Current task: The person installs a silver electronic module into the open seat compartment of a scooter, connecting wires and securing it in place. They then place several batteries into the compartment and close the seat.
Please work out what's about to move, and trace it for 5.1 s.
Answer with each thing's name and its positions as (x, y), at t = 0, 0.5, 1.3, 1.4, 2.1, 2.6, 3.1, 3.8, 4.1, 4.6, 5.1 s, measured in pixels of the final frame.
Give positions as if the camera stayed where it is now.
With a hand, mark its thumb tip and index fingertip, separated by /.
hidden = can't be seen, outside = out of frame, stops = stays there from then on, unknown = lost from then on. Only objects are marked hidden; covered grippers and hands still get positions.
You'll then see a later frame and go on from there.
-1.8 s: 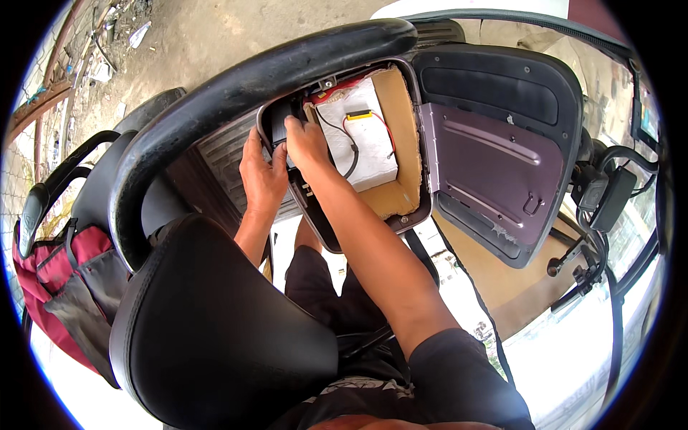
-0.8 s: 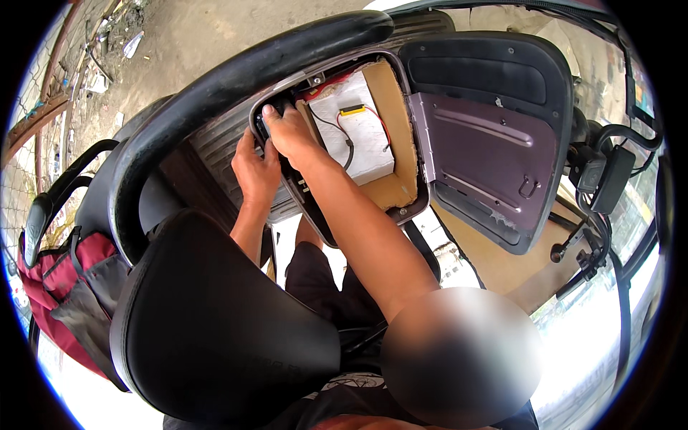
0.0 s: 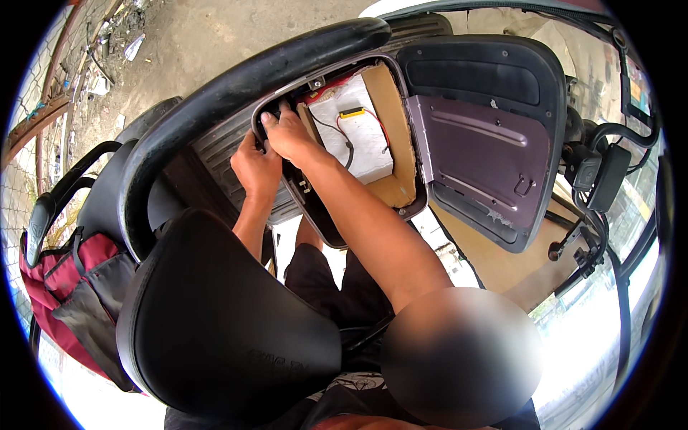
black electronic module with silver label: (273, 123) (271, 126) (278, 133) stops
left hand: (272, 134)/(263, 138) (272, 140)/(260, 128) (271, 146)/(261, 134) (270, 147)/(259, 135) (271, 145)/(264, 139) (264, 152)/(259, 141) (264, 157)/(258, 148) (271, 156)/(262, 146) stops
right hand: (264, 115)/(283, 102) (267, 117)/(282, 104) (280, 144)/(291, 127) (300, 138)/(301, 141) (299, 90)/(296, 102) (279, 123)/(300, 103) (280, 90)/(282, 99) (299, 108)/(310, 115) (277, 124)/(289, 99) (295, 105)/(295, 92) (291, 103)/(285, 75)

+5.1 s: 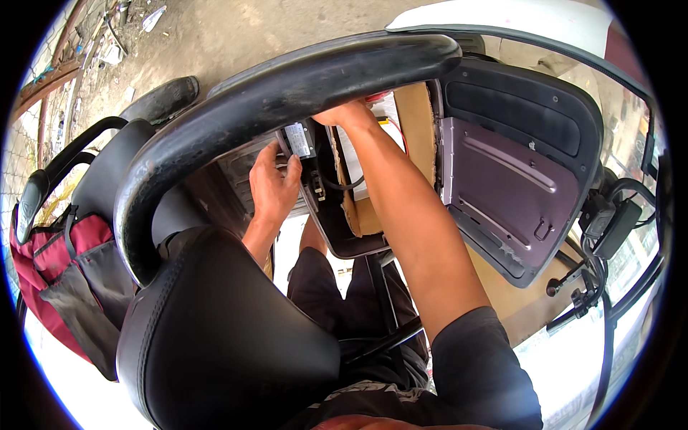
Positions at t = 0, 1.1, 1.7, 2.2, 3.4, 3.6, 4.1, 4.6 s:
left hand: (293, 156)/(284, 142) (296, 159)/(283, 141) (298, 158)/(284, 139) (298, 163)/(281, 142) (365, 165)/(356, 148) (364, 162)/(353, 150) (365, 159)/(352, 147) (360, 156)/(344, 143)
right hand: (315, 100)/(312, 69) (329, 109)/(326, 80) (334, 108)/(330, 85) (344, 116)/(345, 95) (343, 107)/(351, 106) (334, 98)/(338, 102) (327, 97)/(332, 99) (334, 115)/(346, 106)

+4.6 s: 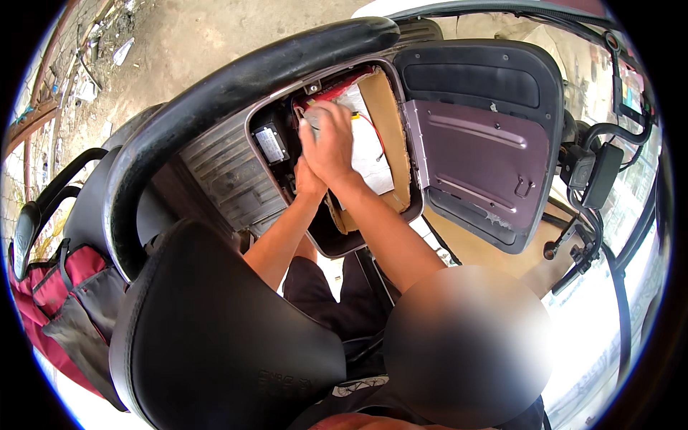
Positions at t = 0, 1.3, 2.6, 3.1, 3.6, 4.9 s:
wire harness with yellow connector: (354, 116) (349, 118) (225, 178) (243, 179) (254, 166) (254, 166)
left hand: (336, 155)/(320, 145) (319, 154)/(314, 152) (214, 193)/(224, 196) (235, 180)/(243, 182) (222, 232)/(240, 232) (219, 338)/(117, 349)
right hand: (304, 118)/(314, 108) (341, 141)/(352, 134) (311, 233)/(311, 205) (389, 298)/(393, 288) (386, 294)/(390, 293) (379, 336)/(376, 335)

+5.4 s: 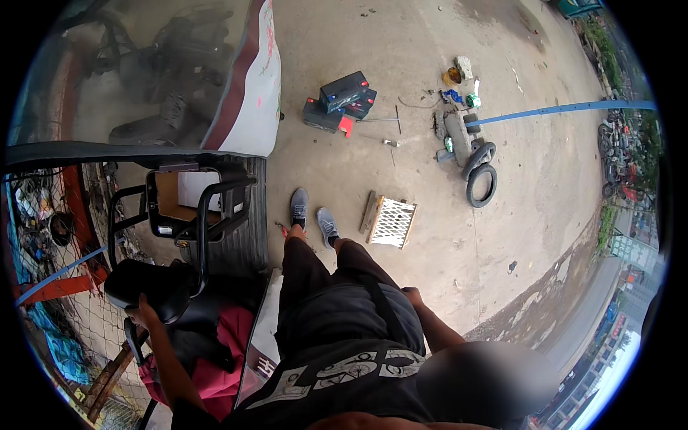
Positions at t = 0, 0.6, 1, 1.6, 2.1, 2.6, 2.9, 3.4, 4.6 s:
dark green battery: (344, 90) (344, 90) (344, 90) (349, 90) (342, 96) (343, 96) (342, 100) (330, 125) (170, 200)
left hand: (140, 293)/(125, 309) (150, 299)/(132, 314) (149, 303)/(137, 321) (147, 302)/(138, 319) (144, 302)/(136, 319) (143, 312)/(135, 325) (142, 309)/(134, 323) (146, 300)/(135, 317) (156, 295)/(141, 309)
right hand: (393, 290)/(396, 293) (391, 198)/(393, 201) (370, 123)/(372, 120) (369, 89)/(371, 71) (369, 92)/(350, 73) (367, 94)/(351, 78) (364, 96)/(352, 81) (352, 123)/(335, 107) (186, 179)/(164, 169)

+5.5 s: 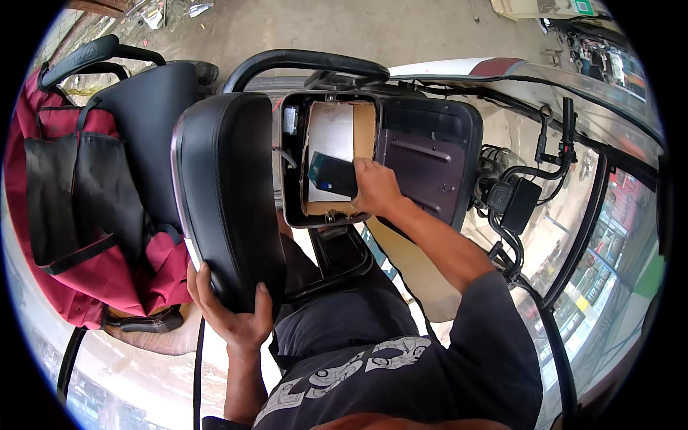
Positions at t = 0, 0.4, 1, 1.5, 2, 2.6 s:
dark green battery: (338, 176) (335, 151) (332, 126) (339, 119) stops
left hand: (253, 290)/(199, 264) (251, 296)/(195, 270) (247, 303)/(226, 294) (235, 321)/(229, 308) (239, 318)/(231, 302) (240, 296)/(176, 277)
right hand: (362, 192)/(360, 172) (358, 162)/(351, 146) (345, 139)/(338, 119) (341, 125)/(338, 109) (333, 116)/(325, 123) (325, 153)/(326, 156)

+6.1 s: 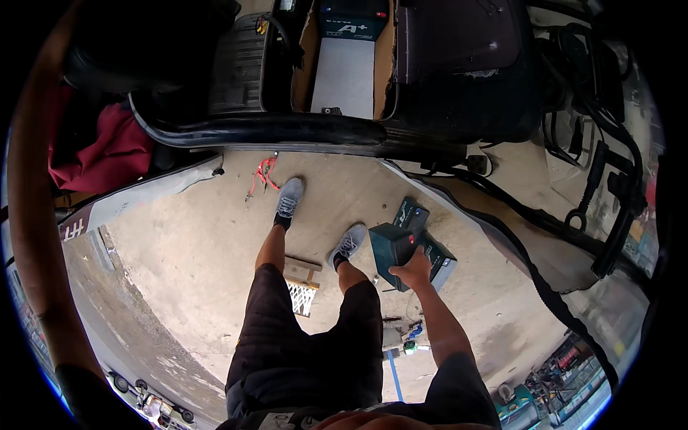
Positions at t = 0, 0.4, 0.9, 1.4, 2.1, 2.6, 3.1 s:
dark green battery: (393, 254) (403, 282) (474, 226) (363, 19) (337, 86) (341, 111) (344, 116)
right hand: (393, 269)/(416, 251) (400, 318)/(441, 288) (479, 291)/(532, 225) (390, 46)/(412, 5) (356, 98)/(353, 76) (356, 122)/(349, 101) (353, 132)/(347, 106)

